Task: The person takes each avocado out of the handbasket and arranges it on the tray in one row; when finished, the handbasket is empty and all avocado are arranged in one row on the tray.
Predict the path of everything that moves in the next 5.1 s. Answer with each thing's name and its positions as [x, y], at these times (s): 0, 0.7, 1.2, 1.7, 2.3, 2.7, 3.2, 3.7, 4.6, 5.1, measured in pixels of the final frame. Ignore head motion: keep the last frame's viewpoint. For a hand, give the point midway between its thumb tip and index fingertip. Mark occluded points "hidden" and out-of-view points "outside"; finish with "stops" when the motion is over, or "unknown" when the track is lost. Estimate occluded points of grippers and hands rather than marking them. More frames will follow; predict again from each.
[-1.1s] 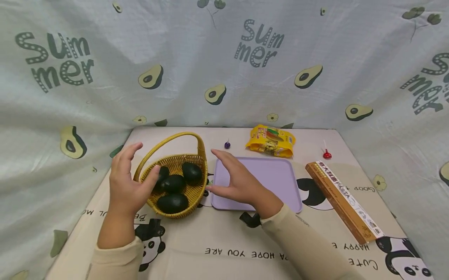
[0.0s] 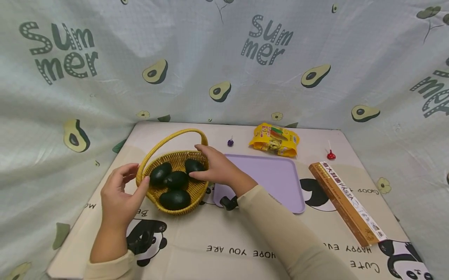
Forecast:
dark green avocado: [195, 168] [195, 168] [195, 168] [192, 168] [191, 168] [191, 169] [190, 166] [189, 161] [198, 165] [209, 163]
left hand: [140, 171] [139, 181] [138, 184] [139, 184] unknown
right hand: [190, 159] [186, 160] [185, 161] [184, 164] [184, 167] [182, 167] [180, 165] [179, 159] [188, 167] [198, 163]

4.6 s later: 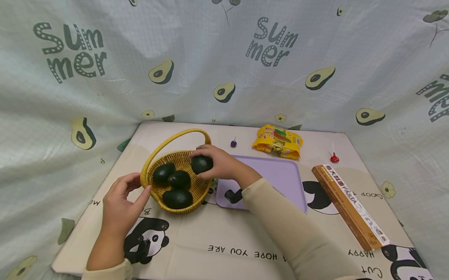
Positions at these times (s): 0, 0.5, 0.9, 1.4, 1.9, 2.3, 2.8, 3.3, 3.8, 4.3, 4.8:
dark green avocado: [201, 164] [213, 162] [219, 161] [225, 164] [226, 171] [226, 175] stops
right hand: [191, 166] [201, 162] [209, 161] [216, 161] [219, 168] [219, 172] [219, 173] [219, 168] [212, 163] [203, 163] [195, 161]

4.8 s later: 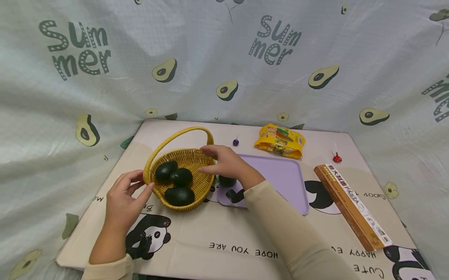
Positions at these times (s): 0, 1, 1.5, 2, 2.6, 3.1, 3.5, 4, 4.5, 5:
dark green avocado: [181, 177] [181, 177] [181, 177] [181, 177] [181, 176] [182, 173] [180, 167] [186, 162] [193, 158] [198, 156]
right hand: [197, 159] [179, 166] [173, 170] [173, 175] [172, 177] [171, 174] [168, 163] [171, 154] [180, 157] [186, 156]

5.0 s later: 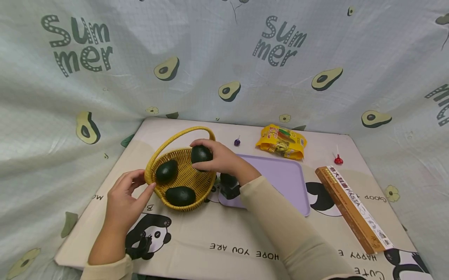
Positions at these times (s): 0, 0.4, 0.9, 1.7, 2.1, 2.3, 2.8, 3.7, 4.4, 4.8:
dark green avocado: [201, 157] [207, 159] [218, 161] [234, 163] [242, 165] [243, 167] [247, 171] [249, 177] stops
right hand: [189, 156] [197, 158] [207, 160] [224, 162] [233, 163] [234, 165] [239, 169] [242, 174] [241, 175] [242, 171]

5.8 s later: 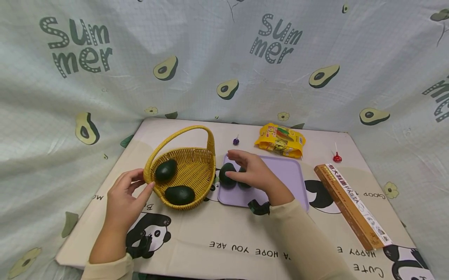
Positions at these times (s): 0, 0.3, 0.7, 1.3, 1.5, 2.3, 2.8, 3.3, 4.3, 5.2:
dark green avocado: [180, 195] [180, 195] [180, 195] [180, 195] [180, 195] [180, 195] [180, 195] [179, 195] [179, 194] [183, 175]
right hand: [223, 163] [215, 164] [205, 165] [194, 167] [190, 169] [179, 178] [176, 184] [174, 187] [170, 194] [171, 178]

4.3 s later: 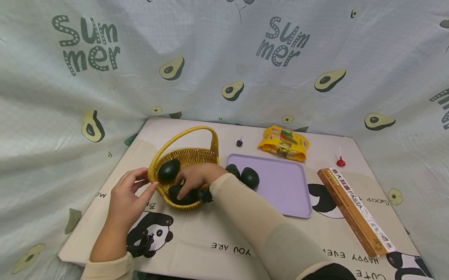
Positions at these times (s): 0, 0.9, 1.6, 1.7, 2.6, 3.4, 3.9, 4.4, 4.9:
dark green avocado: [183, 194] [188, 175] [203, 167] [206, 167] [237, 164] [258, 166] [266, 171] [269, 175] [269, 179]
right hand: [174, 193] [176, 177] [191, 169] [195, 169] [227, 165] [248, 167] [256, 169] [261, 173] [262, 176]

